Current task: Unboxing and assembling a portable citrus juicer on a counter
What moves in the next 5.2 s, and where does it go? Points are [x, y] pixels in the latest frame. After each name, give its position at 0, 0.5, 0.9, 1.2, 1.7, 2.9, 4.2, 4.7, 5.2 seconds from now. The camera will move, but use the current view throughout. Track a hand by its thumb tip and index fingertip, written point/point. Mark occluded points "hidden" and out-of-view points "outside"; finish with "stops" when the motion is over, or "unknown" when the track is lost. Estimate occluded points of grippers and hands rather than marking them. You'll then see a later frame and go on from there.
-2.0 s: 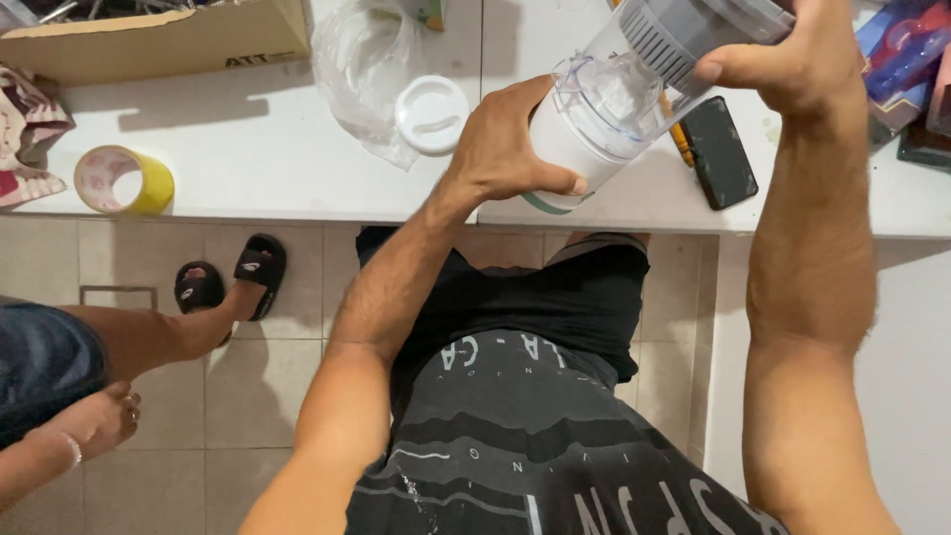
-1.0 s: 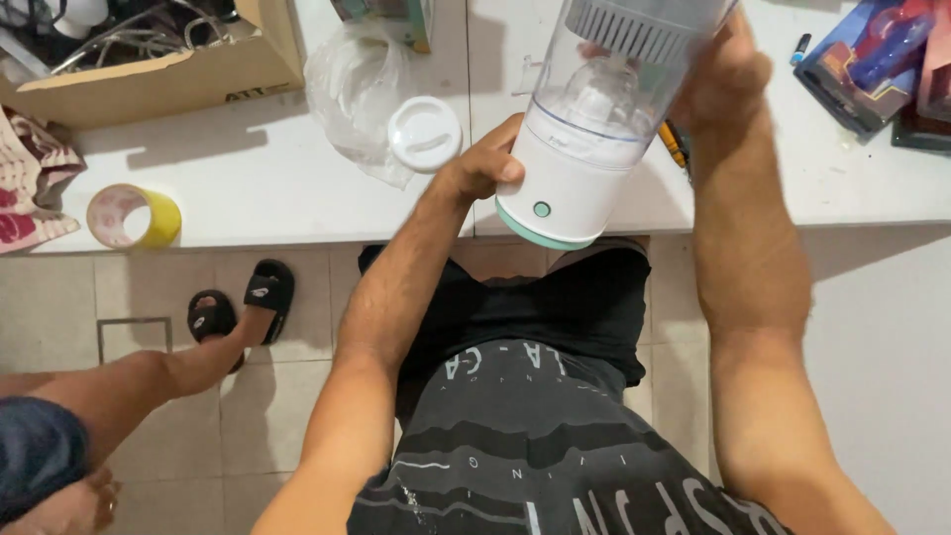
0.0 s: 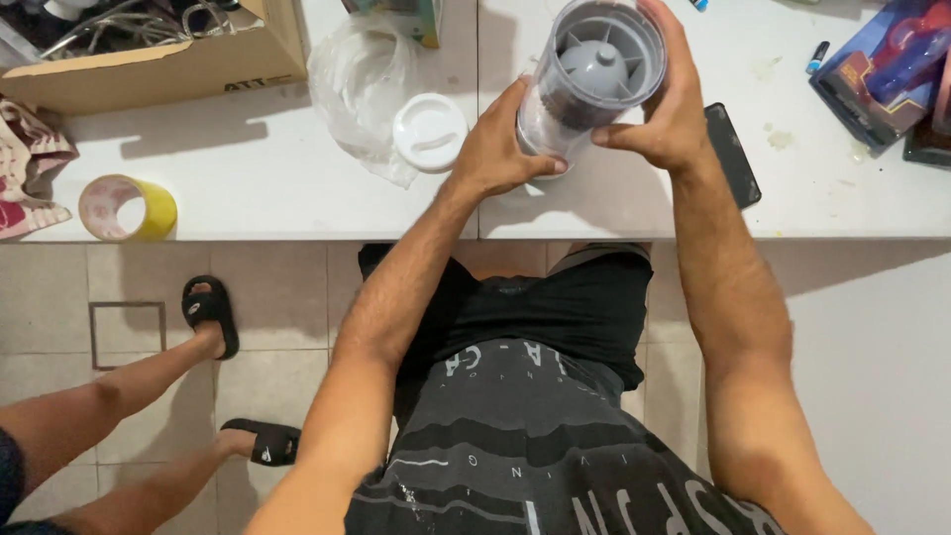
portable citrus juicer with clear cup and white base: [582, 86] [584, 83] [580, 96] [574, 91] [580, 88] [581, 85] [569, 92] [575, 86] [592, 66]
left hand: [566, 166]/[532, 72] [575, 164]/[531, 71] [569, 171]/[535, 79] [575, 163]/[518, 69] [618, 136]/[567, 27] [617, 135]/[569, 21] [593, 153]/[581, 14] [602, 146]/[574, 14] [626, 139]/[558, 22]
right hand: [595, 134]/outside [620, 56]/[634, 28] [603, 94]/[630, 63] [605, 96]/[623, 68] [612, 101]/[602, 69] [621, 97]/[641, 55] [631, 108]/[617, 62] [615, 102]/[638, 46] unknown

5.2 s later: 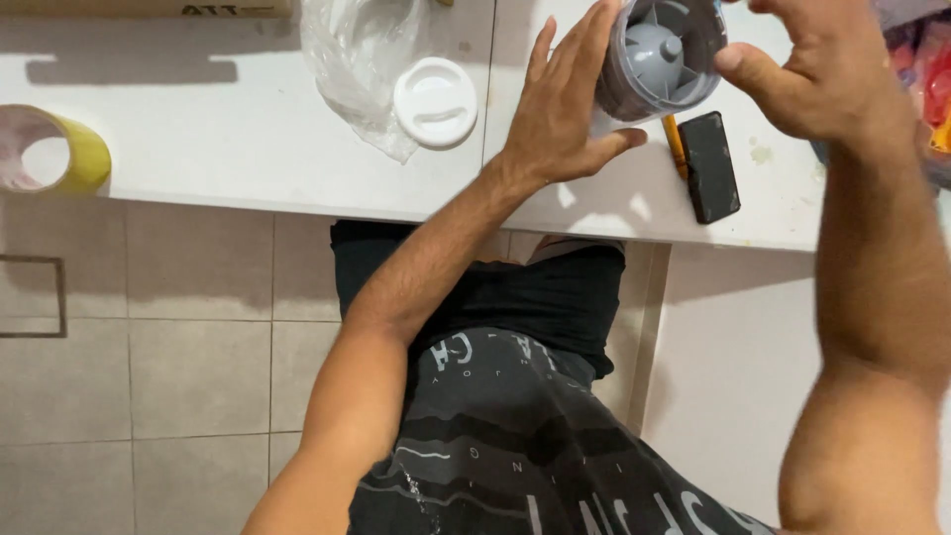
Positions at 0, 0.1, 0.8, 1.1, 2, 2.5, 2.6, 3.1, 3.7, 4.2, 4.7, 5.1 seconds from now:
portable citrus juicer with clear cup and white base: [639, 67] [639, 67] [629, 99] [643, 108] [666, 152] [619, 112] [621, 111] [622, 105] [622, 110] [603, 105] [620, 120] [620, 104]
left hand: [649, 149]/[614, 17] [614, 150]/[601, 36] [577, 136]/[569, 115] [607, 160]/[611, 128] [635, 214]/[624, 77] [646, 90]/outside [647, 89]/outside [637, 79]/outside [655, 95]/outside [616, 47]/outside [629, 90]/outside [648, 98]/outside

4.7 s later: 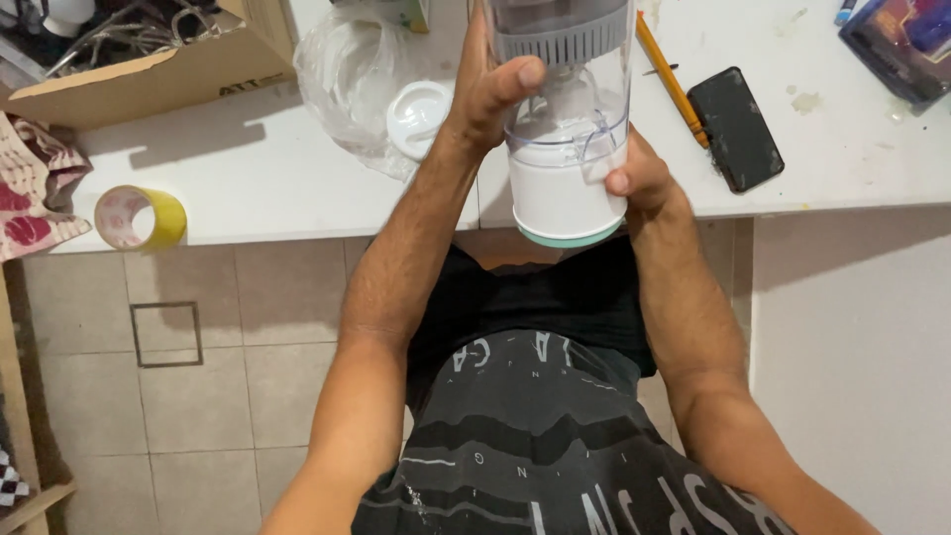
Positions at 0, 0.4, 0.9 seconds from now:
portable citrus juicer with clear cup and white base: [566, 95] [565, 79] [556, 77]
left hand: [544, 64]/outside [557, 68]/outside [556, 50]/outside
right hand: [610, 176]/[531, 75] [590, 176]/[549, 87] [562, 171]/[546, 85]

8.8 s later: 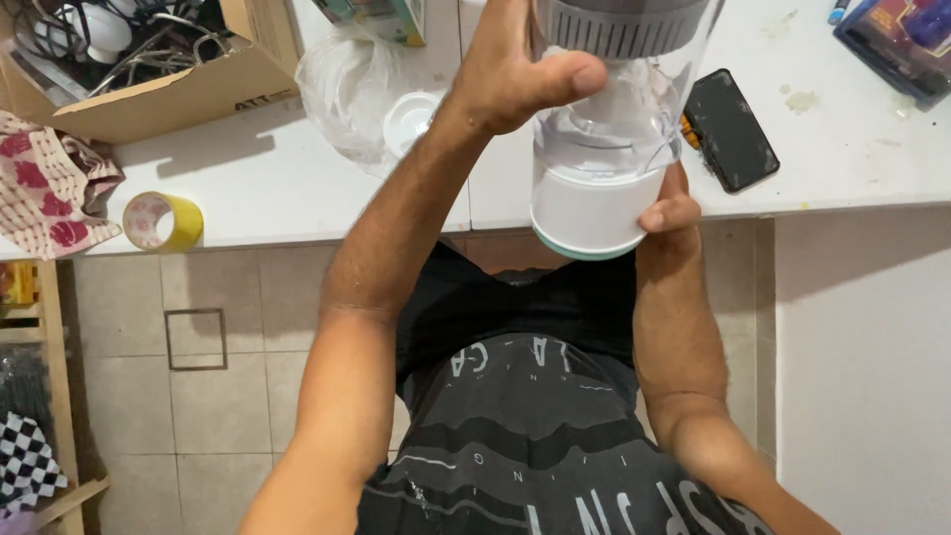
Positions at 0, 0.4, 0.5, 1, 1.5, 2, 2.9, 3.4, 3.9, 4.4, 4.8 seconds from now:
portable citrus juicer with clear cup and white base: [612, 101] [616, 100] [614, 114] [611, 123] [591, 105] [552, 89] [572, 109] [572, 108] [581, 93] [570, 96] [561, 83]
right hand: [620, 200]/[605, 89] [629, 193]/[611, 99] [628, 195]/[610, 105] [610, 177]/[589, 108] [618, 145]/[592, 93] [580, 150]/[575, 113] [534, 179]/[555, 150] [536, 179]/[557, 136] [531, 178]/[579, 82] [527, 171]/[553, 97] [641, 79]/[641, 23]

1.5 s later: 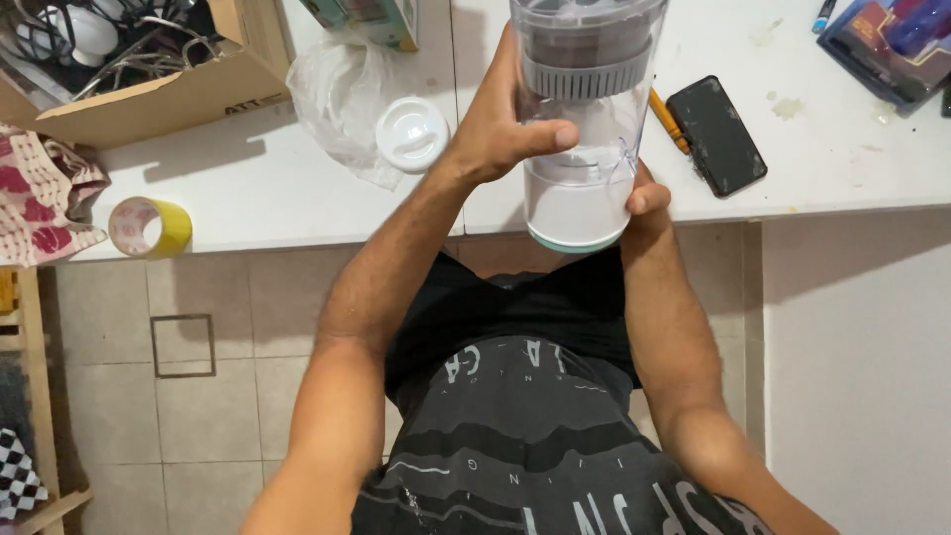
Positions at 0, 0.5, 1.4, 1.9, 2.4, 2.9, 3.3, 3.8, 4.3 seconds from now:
portable citrus juicer with clear cup and white base: [582, 113] [544, 96] [564, 117] [563, 115] [572, 101] [562, 103] [553, 91] stops
left hand: [574, 135]/[563, 13] [552, 158]/[502, 37] [563, 105]/[551, 94] [582, 123]/[545, 87] [600, 153]/[596, 42] [562, 162]/[608, 33] [545, 173]/[518, 32] [570, 157]/[541, 27] [572, 157]/[548, 21]
right hand: [609, 152]/[583, 101] [572, 157]/[566, 120] [527, 185]/[547, 156] [528, 185]/[549, 142] [524, 185]/[570, 90] [519, 178]/[545, 105] [631, 88]/[631, 34] [565, 107]/[574, 70] [580, 110]/[557, 62]

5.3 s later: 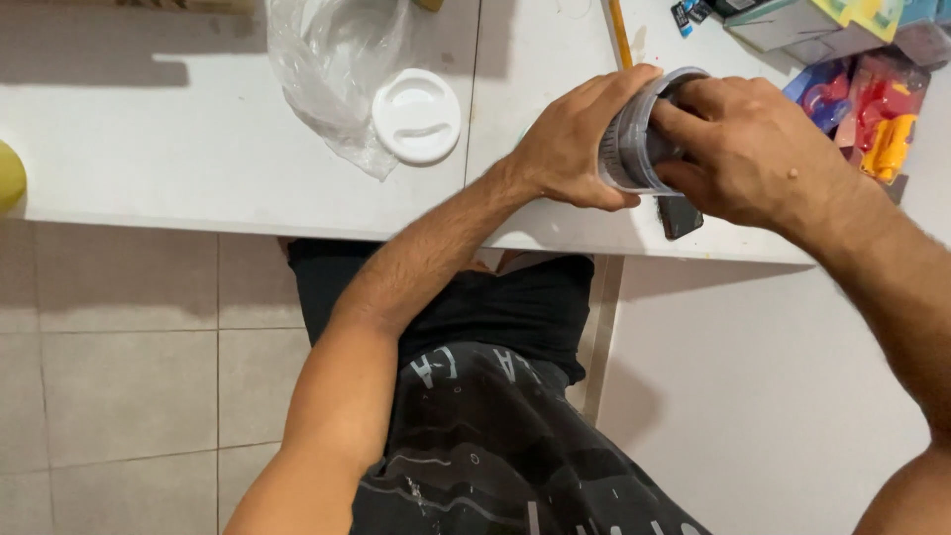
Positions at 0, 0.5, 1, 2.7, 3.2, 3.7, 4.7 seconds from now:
portable citrus juicer with clear cup and white base: [632, 137] [630, 139] [639, 133] [637, 137] [639, 156] [613, 148] [581, 128]
left hand: [635, 199]/[654, 72] [629, 207]/[657, 73] [629, 204]/[657, 69] [617, 204]/[585, 99] [600, 229]/[590, 115] [577, 229]/[574, 108] [572, 92]/[571, 62]
right hand: [666, 157]/[673, 127] [693, 151]/[676, 119] [709, 132]/[733, 132] unknown

